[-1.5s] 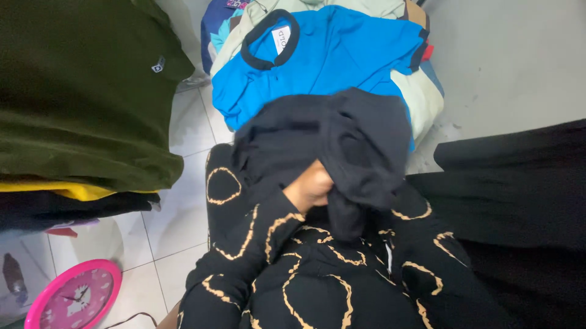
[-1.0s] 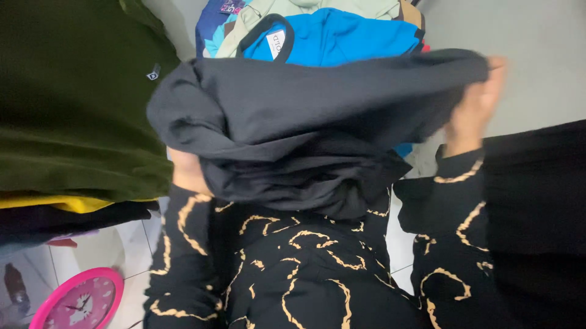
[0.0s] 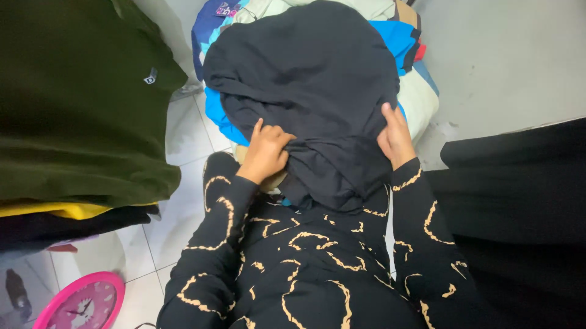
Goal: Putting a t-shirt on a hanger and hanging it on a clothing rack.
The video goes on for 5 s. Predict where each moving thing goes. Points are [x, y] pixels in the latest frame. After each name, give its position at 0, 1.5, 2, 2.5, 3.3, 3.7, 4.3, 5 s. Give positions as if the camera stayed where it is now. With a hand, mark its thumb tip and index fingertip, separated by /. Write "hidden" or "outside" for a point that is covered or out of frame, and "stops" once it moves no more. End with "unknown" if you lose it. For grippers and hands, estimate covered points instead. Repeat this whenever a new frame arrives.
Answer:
black t-shirt: [309, 105] [308, 129] [308, 119] [307, 103] [305, 112] [305, 128] [309, 110] [307, 108]
left hand: [281, 151]/[292, 137] [227, 119]/[212, 100] [215, 87]/[211, 85] [212, 61]/[207, 59] [271, 104]/[248, 72] [292, 118]/[268, 81] [281, 139]/[259, 104] [248, 105]/[216, 80]
right hand: [383, 106]/[377, 96] [395, 79]/[396, 74] [407, 47]/[411, 45] [405, 26]/[404, 23] [323, 96]/[334, 61] [307, 108]/[317, 74] [345, 100]/[369, 73] [347, 79]/[368, 47]

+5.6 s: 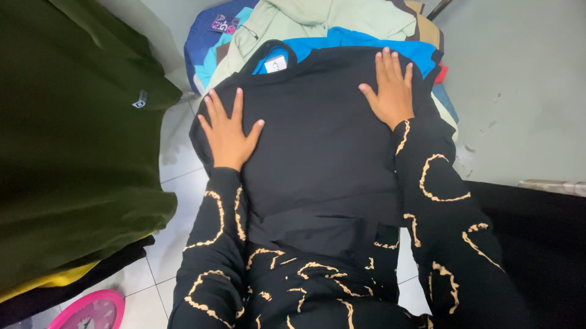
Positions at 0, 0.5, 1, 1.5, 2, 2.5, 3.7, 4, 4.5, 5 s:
black t-shirt: [319, 151] [320, 150] [316, 152] [321, 159] [312, 164] [311, 164] [312, 154] [310, 150] [305, 154] [302, 155]
left hand: [265, 124]/[241, 90] [289, 117]/[268, 81] [264, 127]/[231, 96] [308, 170]/[287, 133] [281, 194]/[249, 159] [282, 193]/[260, 161] [299, 153]/[278, 121] [266, 140]/[239, 108] [215, 111]/[199, 92] [208, 114]/[194, 110]
right hand: [355, 89]/[377, 54] [313, 110]/[321, 70] [355, 101]/[376, 69] [300, 155]/[312, 120] [360, 148]/[385, 122] [325, 171]/[339, 137] [299, 149]/[303, 117] [334, 117]/[344, 84] [371, 58]/[366, 40] [366, 65]/[369, 53]

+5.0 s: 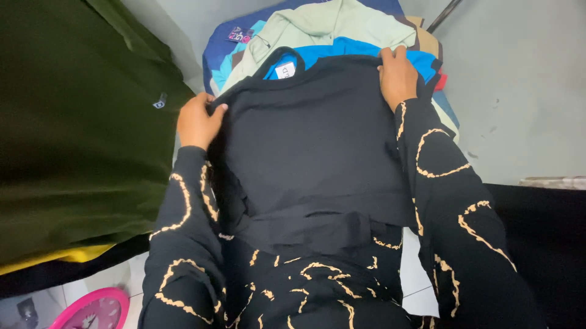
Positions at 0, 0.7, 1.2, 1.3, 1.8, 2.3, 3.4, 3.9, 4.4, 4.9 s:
black t-shirt: [311, 151] [324, 180] [321, 187] [321, 186] [324, 177] [327, 178] [330, 173] stops
left hand: [224, 107]/[211, 102] [245, 210]/[239, 206] [304, 183]/[293, 156] [305, 184]/[293, 154] [300, 184]/[284, 153] [292, 171]/[260, 144] [492, 6]/outside outside outside outside
right hand: [379, 69]/[382, 57] [427, 148]/[424, 144] [326, 161]/[327, 141] [321, 162]/[322, 140] [353, 148]/[372, 119] [342, 148]/[363, 119] outside outside unknown

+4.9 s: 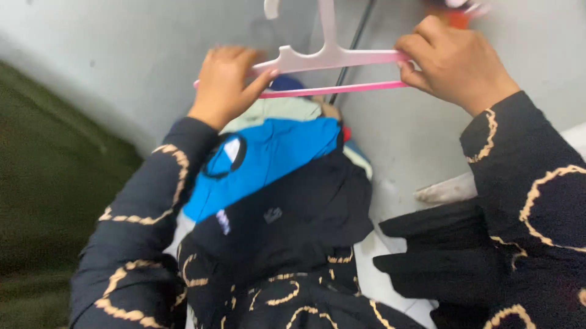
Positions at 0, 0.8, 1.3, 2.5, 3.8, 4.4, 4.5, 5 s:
black t-shirt: [284, 219] [284, 219] [284, 219] [284, 219] [297, 225] [296, 230] stops
pink and white plastic hanger: [328, 64] [237, 203] [238, 206] [238, 206] [356, 192] [318, 211] [312, 214] [290, 226]
left hand: [272, 74]/[251, 59] [221, 214]/[212, 219] [221, 217]/[210, 223] [221, 217]/[211, 225] [253, 250]/[249, 255] [248, 252]/[245, 258] stops
right hand: [402, 60]/[408, 48] [289, 178]/[288, 173] [266, 189]/[275, 184] [264, 191]/[278, 187] [378, 185]/[374, 183] [345, 195]/[338, 193] [340, 197]/[333, 195] [314, 211]/[307, 208]

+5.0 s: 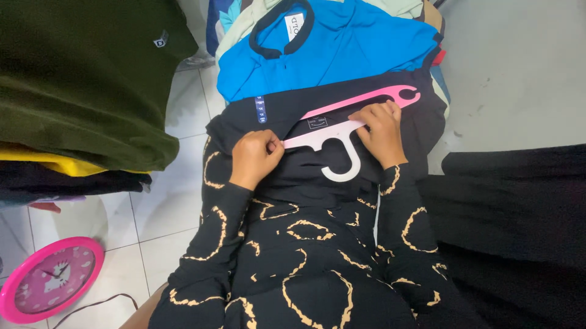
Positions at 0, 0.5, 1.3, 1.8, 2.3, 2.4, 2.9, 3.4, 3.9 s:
pink and white plastic hanger: [334, 128] [322, 131] [317, 132] [315, 134] [313, 137] [312, 138] [307, 136] [304, 131] [304, 128]
left hand: [280, 143]/[274, 148] [286, 139]/[279, 145] [294, 140]/[287, 146] [302, 145]/[295, 147] [311, 144]/[304, 141] [310, 143]/[304, 140] [277, 152]/[285, 128] [266, 139]/[279, 129] [260, 140]/[278, 126]
right hand: [359, 126]/[354, 120] [347, 128]/[343, 122] [345, 131]/[340, 125] [336, 134]/[331, 128] [324, 140]/[318, 134] [323, 140]/[318, 133] [324, 140]/[318, 132] [327, 148]/[328, 143] [341, 146]/[345, 135]

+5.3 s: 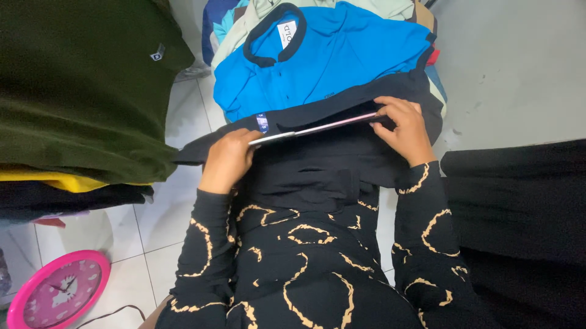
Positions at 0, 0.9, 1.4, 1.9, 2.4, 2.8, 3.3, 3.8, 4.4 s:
black t-shirt: [313, 155] [314, 158] [312, 155] [298, 98] [294, 97] [294, 91] [303, 87] [305, 92] [301, 87]
pink and white plastic hanger: [296, 133] [304, 131] [316, 114] outside outside outside stops
left hand: [252, 147]/[261, 136] [260, 150]/[273, 133] [233, 143]/[242, 127] [213, 38]/[203, 24] [223, 33]/[213, 27] [257, 49]/[245, 19] [260, 84]/[241, 51] [288, 89]/[269, 56] [276, 62]/[242, 22]
right hand: [374, 125]/[380, 118] [356, 119]/[353, 111] [377, 108]/[374, 100] [379, 8]/outside [328, 13]/outside [292, 46]/[296, 15] [329, 80]/[345, 45] [289, 91]/[296, 59] [302, 64]/[317, 31]

